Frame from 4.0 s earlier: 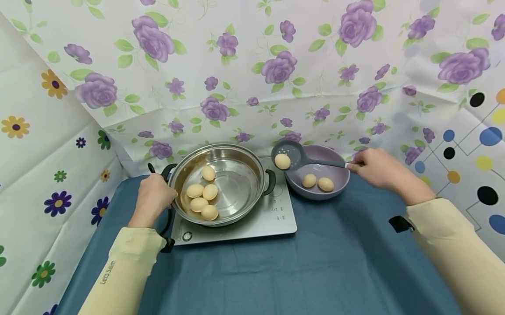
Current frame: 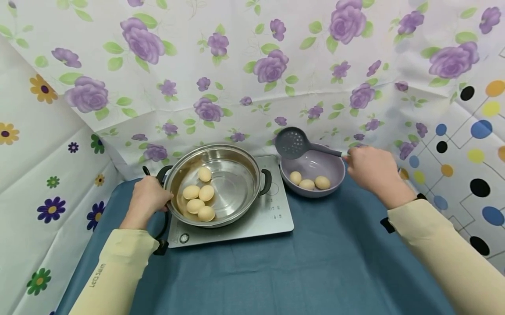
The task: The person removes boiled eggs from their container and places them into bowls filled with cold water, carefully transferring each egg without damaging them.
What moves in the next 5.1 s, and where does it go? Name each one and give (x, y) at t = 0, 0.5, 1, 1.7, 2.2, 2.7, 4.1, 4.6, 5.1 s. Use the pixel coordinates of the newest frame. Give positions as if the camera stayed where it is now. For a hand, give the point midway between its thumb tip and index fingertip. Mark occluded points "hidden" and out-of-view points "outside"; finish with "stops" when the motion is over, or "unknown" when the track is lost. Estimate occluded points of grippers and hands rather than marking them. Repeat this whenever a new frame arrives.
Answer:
gray slotted spoon: (310, 146) (281, 137) (252, 146) (245, 166) (241, 173) (235, 181) (239, 198) (239, 197) (241, 193)
pale brown egg: (206, 214) (206, 214) (206, 214) (206, 214) (206, 214) (222, 212) (221, 215) (219, 211) (221, 206)
pale brown egg: (206, 192) (206, 192) (206, 192) (206, 192) (206, 192) (210, 199) (205, 215) (234, 185) (234, 185)
right hand: (344, 165) (320, 158) (290, 161) (276, 173) (273, 180) (269, 185) (273, 193) (274, 193) (276, 188)

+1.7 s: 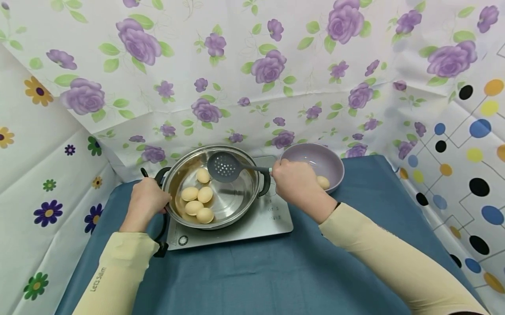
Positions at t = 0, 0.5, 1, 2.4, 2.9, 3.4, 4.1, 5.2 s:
gray slotted spoon: (243, 167) (239, 174) (233, 182) (237, 200) (238, 199) (240, 194) (251, 177) (283, 161)
pale brown egg: (205, 215) (205, 215) (221, 213) (219, 216) (217, 212) (219, 207) (229, 185) (262, 163)
pale brown egg: (205, 194) (205, 194) (209, 200) (203, 218) (231, 186) stops
right hand: (275, 174) (272, 181) (267, 186) (272, 194) (273, 194) (275, 189) (286, 180) (324, 170)

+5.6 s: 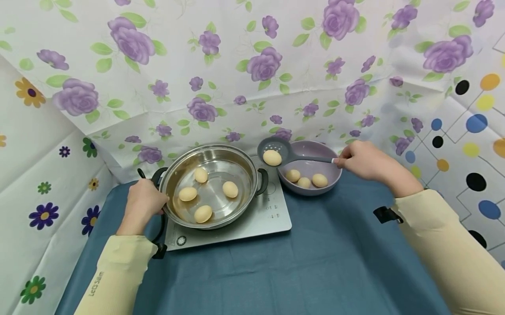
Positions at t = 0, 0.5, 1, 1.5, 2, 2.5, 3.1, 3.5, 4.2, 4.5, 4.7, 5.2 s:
gray slotted spoon: (293, 157) (305, 157) (315, 161) (318, 163) (320, 164) (321, 164) (319, 165) (317, 164) (318, 159) (319, 159) stops
pale brown egg: (272, 157) (286, 157) (295, 160) (298, 163) (301, 164) (301, 166) (300, 169) (298, 170) (299, 167) (300, 169) stops
right hand: (334, 167) (345, 169) (349, 172) (351, 175) (351, 175) (350, 177) (347, 177) (346, 176) (347, 174) stops

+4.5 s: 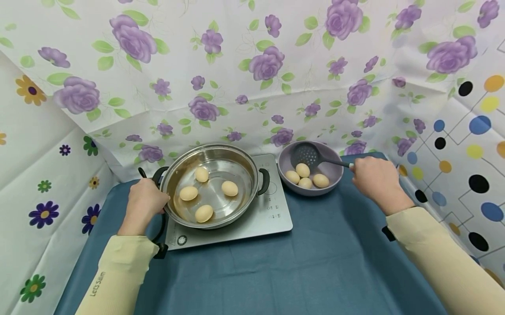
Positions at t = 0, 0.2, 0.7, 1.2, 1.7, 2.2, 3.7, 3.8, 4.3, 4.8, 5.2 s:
gray slotted spoon: (321, 159) (322, 158) (323, 158) (324, 156) (320, 149) (295, 143) (246, 174) (245, 176) (239, 187) (237, 195) (235, 200)
pale brown egg: (230, 188) (230, 188) (230, 188) (230, 188) (230, 188) (230, 188) (230, 194) (229, 197) (227, 209) (223, 214) (220, 216)
pale brown egg: (204, 214) (204, 214) (204, 214) (204, 214) (204, 214) (204, 214) (204, 214) (204, 214) (204, 214) (198, 216) (194, 209)
right hand: (350, 174) (350, 174) (352, 174) (354, 173) (352, 169) (334, 162) (283, 176) (282, 177) (277, 182) (274, 187) (273, 190)

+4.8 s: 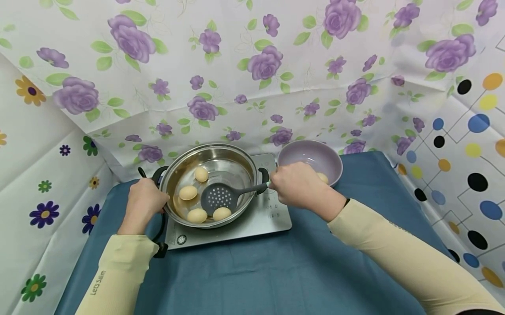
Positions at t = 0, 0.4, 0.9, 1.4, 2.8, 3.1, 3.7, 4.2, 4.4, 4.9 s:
gray slotted spoon: (236, 194) (234, 199) (235, 197) (239, 188) (304, 151) (312, 155) stops
pale brown egg: (222, 214) (219, 215) (217, 212) (218, 200) (284, 153) (293, 155) (298, 161) stops
pale brown egg: (197, 215) (192, 208) (216, 202) stops
right hand: (273, 186) (272, 190) (274, 190) (280, 184) (346, 162) (352, 167) (349, 170) (350, 172) (347, 171) (345, 170)

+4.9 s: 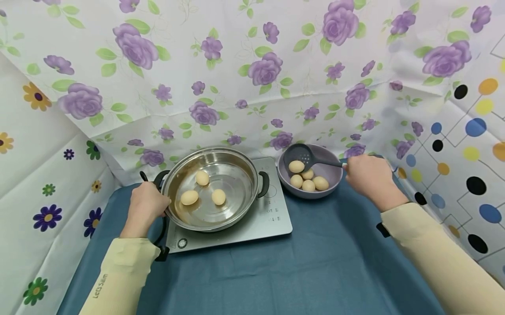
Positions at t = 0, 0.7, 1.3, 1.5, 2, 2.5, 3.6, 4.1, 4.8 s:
gray slotted spoon: (315, 160) (316, 159) (317, 159) (318, 158) (309, 150) (286, 149) (238, 181) (231, 190) (226, 202)
pale brown egg: (219, 197) (219, 197) (219, 197) (219, 197) (219, 197) (219, 197) (219, 197) (198, 208) (200, 221)
right hand: (345, 174) (344, 174) (346, 175) (348, 173) (344, 168) (322, 168) (271, 186) (266, 192) (261, 198)

